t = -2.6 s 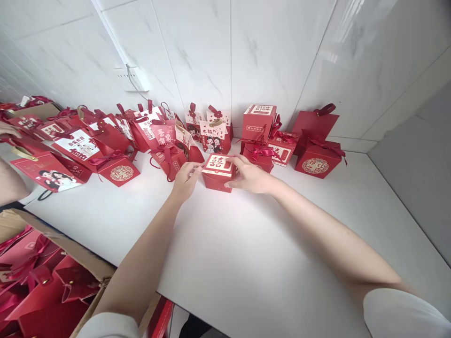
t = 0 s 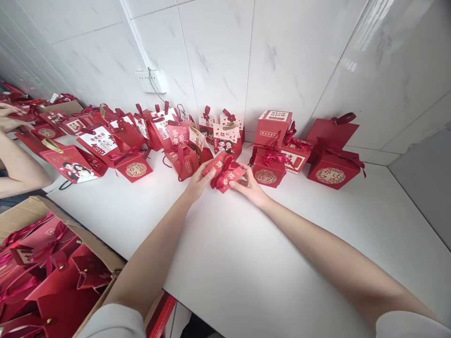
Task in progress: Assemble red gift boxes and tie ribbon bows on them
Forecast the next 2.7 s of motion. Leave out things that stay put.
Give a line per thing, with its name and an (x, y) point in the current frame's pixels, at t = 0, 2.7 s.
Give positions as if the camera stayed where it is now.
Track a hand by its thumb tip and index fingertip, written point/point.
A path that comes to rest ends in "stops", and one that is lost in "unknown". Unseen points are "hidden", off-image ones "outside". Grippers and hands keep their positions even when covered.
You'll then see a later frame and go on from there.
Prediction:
small red gift box with ribbon and white printed panel: (224, 173) (225, 196)
left hand: (214, 170)/(216, 160) (228, 175)/(225, 158)
right hand: (231, 183)/(237, 164) (250, 169)/(239, 166)

